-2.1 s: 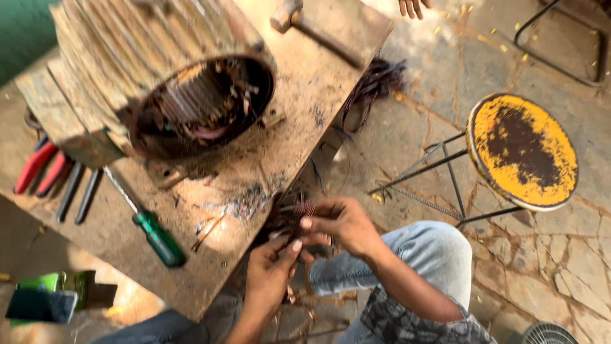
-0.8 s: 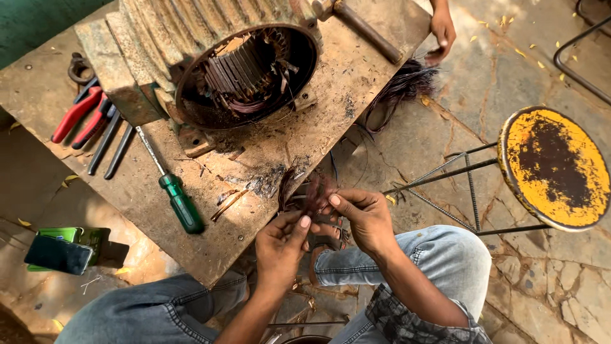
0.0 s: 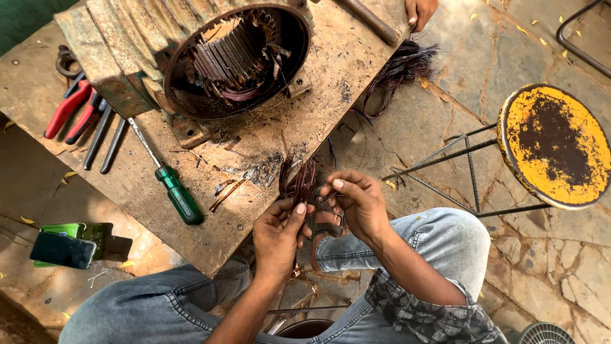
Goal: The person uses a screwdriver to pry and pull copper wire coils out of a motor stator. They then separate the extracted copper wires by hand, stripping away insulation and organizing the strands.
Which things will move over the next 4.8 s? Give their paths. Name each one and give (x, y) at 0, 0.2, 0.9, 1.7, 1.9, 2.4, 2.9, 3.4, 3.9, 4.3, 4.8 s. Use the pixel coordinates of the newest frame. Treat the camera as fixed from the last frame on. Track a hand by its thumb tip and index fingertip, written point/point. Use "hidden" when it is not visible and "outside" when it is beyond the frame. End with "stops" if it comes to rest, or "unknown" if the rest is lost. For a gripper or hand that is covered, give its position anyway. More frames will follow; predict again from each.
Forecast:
right hand: (337, 183)/(329, 179) (325, 184)/(321, 183) (329, 184)/(327, 186) (328, 185)/(325, 186) (329, 183)/(326, 184) (327, 181)/(319, 180) (323, 180)/(314, 180) (320, 182)/(314, 182) (321, 184)/(313, 185) (322, 183)/(317, 184) (321, 184)/(318, 184)

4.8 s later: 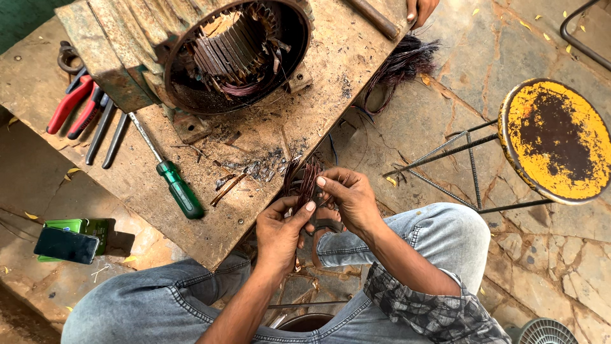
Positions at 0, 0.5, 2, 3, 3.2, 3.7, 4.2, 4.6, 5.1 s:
left hand: (311, 207)/(306, 201) (305, 202)/(306, 199) (300, 201)/(305, 198) (299, 200)/(306, 198) (299, 200)/(307, 198) (306, 202)/(308, 197) (308, 203)/(310, 199) (303, 201)/(307, 197) (302, 200)/(309, 197)

